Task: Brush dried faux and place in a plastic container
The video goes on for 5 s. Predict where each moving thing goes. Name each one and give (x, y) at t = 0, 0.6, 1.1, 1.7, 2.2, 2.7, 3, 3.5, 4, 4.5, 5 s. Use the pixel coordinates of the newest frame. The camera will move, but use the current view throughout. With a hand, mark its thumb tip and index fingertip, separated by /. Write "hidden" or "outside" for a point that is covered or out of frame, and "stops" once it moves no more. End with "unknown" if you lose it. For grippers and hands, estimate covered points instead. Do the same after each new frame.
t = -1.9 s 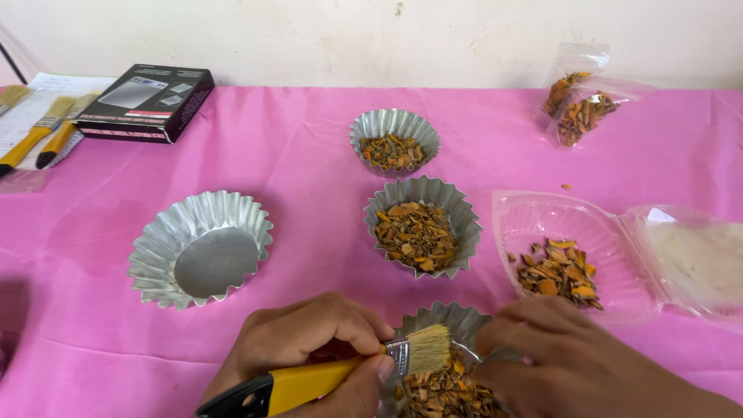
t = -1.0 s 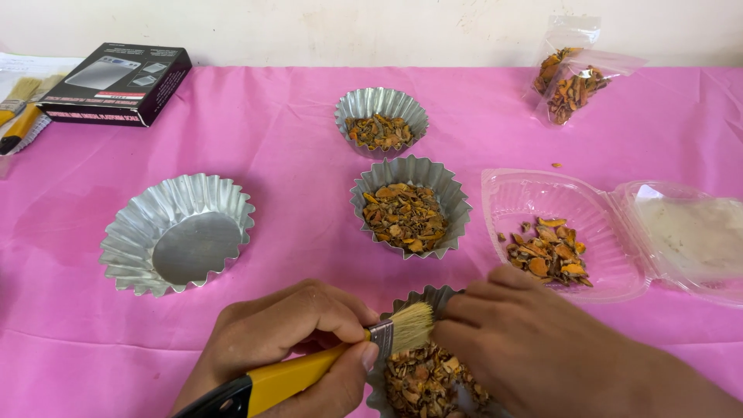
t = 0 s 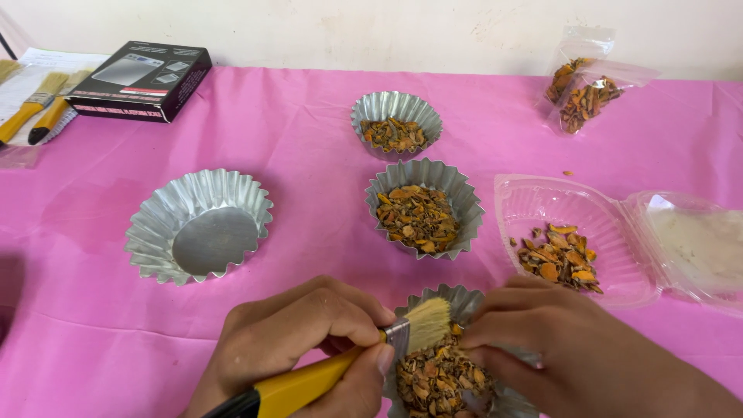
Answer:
yellow-handled paintbrush: (337, 368) (438, 407) (357, 398) (349, 371) (353, 366) (439, 394) (441, 395) (422, 386) (429, 393) (385, 369) (355, 364)
small dried orange chip: hidden hidden hidden hidden hidden hidden (493, 321) (511, 337) (505, 343) hidden hidden
left hand: (393, 346)/(374, 354) (448, 401)/outside (408, 387)/(400, 384) (400, 354)/(385, 364) (397, 350)/(384, 358) (430, 378)/outside (413, 378)/outside (418, 387)/(413, 416) (415, 394)/outside (424, 375)/(408, 364) (406, 351)/(395, 353)
right hand: (469, 355)/(459, 355) (516, 345)/(485, 361) (513, 388)/(519, 380) (496, 393)/(493, 373) (450, 414)/(473, 405) (501, 335)/(516, 354) (503, 330)/(506, 346) (516, 333)/(497, 347) (511, 336)/(510, 365) (507, 364)/(504, 355) (436, 387)/(453, 375)

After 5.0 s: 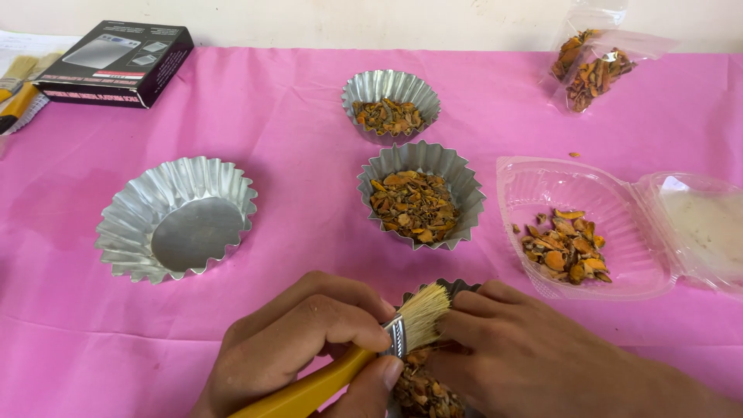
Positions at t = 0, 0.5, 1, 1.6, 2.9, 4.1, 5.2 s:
yellow-handled paintbrush: (342, 372) (354, 366) (359, 361) (354, 368) (437, 383) (361, 359) (361, 367)
left hand: (400, 355)/(388, 358) (403, 353)/(393, 360) (403, 349)/(393, 354) (405, 356)/(395, 361) (399, 387)/(430, 412) (385, 340)/(391, 349) (397, 353)/(394, 348)
right hand: (435, 384)/(453, 371) (471, 404)/(440, 352) (431, 391)/(416, 370) (426, 398)/(451, 389) (525, 364)/(501, 341) (454, 357)/(451, 343) (446, 367)/(440, 352)

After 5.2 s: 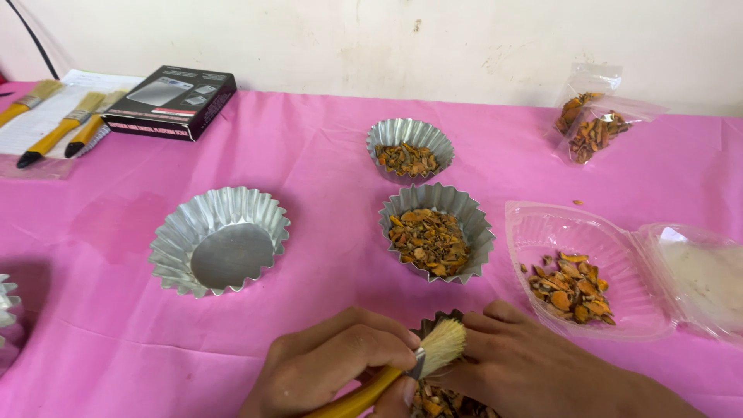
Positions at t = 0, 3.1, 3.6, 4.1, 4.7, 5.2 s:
yellow-handled paintbrush: (383, 381) hidden hidden (413, 361) (408, 391) (407, 390)

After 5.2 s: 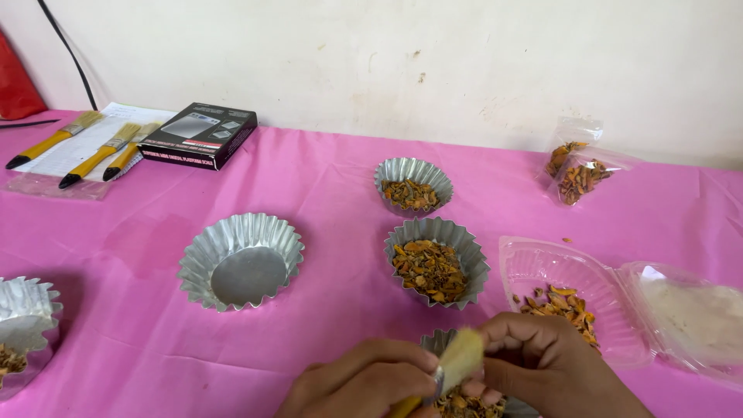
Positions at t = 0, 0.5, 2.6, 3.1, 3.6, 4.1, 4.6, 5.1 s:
yellow-handled paintbrush: (416, 397) (408, 378) hidden hidden (459, 383) (437, 379) (440, 379) (457, 381)
small dried orange chip: (478, 374) hidden hidden hidden (587, 312) hidden hidden hidden
small dried orange chip: hidden hidden hidden hidden hidden hidden (474, 390) (503, 385)
left hand: (429, 398)/(429, 405) (423, 380)/(415, 394) unknown
right hand: (471, 371)/(461, 362) (476, 376)/(467, 370) (512, 404)/(489, 373) unknown

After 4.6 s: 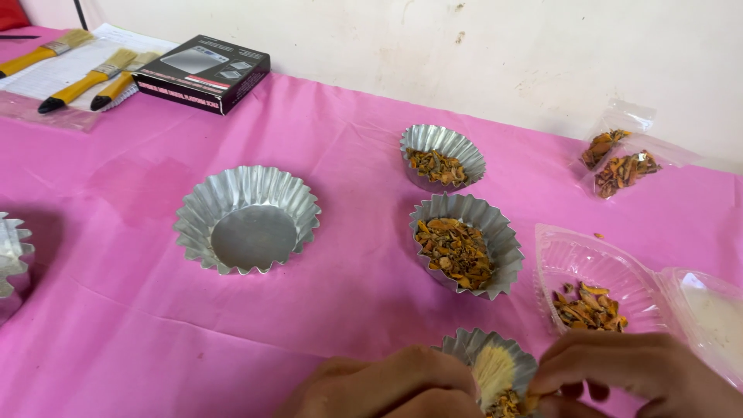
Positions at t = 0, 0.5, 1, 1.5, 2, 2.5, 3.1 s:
yellow-handled paintbrush: (485, 383) (503, 386) (513, 394) (468, 372) (458, 380) stops
small dried orange chip: (531, 402) (540, 388) (535, 381) (635, 315) stops
left hand: outside (463, 401)/(486, 414) (478, 395)/outside (471, 379)/(468, 399) (464, 373)/(464, 393) (464, 377)/(465, 390) (464, 369)/(464, 393)
right hand: (535, 409)/(527, 398) (540, 400)/(529, 379) (531, 406)/(519, 380) (561, 397)/(539, 373) outside outside/(474, 412) outside

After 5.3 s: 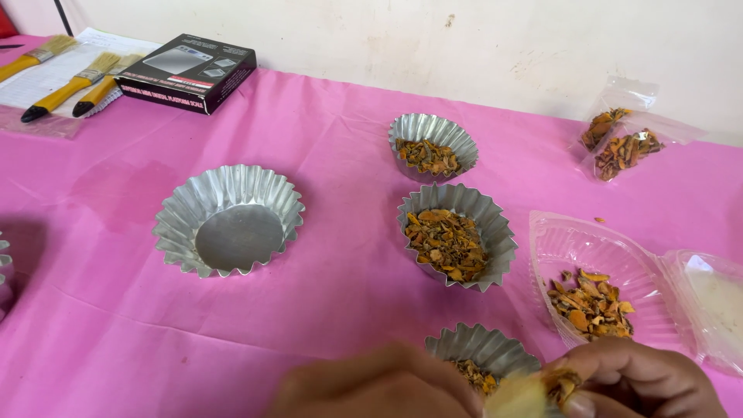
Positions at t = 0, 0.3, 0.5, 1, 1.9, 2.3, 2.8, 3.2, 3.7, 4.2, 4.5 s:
yellow-handled paintbrush: hidden (491, 404) (515, 416) (418, 401) (410, 402) (421, 411) (488, 416) outside (471, 398) (447, 389) (443, 385)
dried brown-orange chip: (561, 384) (545, 405) (536, 410) hidden hidden hidden hidden hidden hidden hidden hidden
small dried orange chip: hidden hidden hidden hidden hidden (523, 361) (538, 377) (586, 344) (643, 305) hidden hidden
right hand: (565, 412)/(553, 372) (547, 414)/(548, 406) outside/(532, 380) (611, 312)/(617, 285) outside (536, 381)/(509, 357) (551, 388)/(525, 372) (558, 400)/(539, 383) (645, 321)/(637, 313) outside/(498, 407) outside

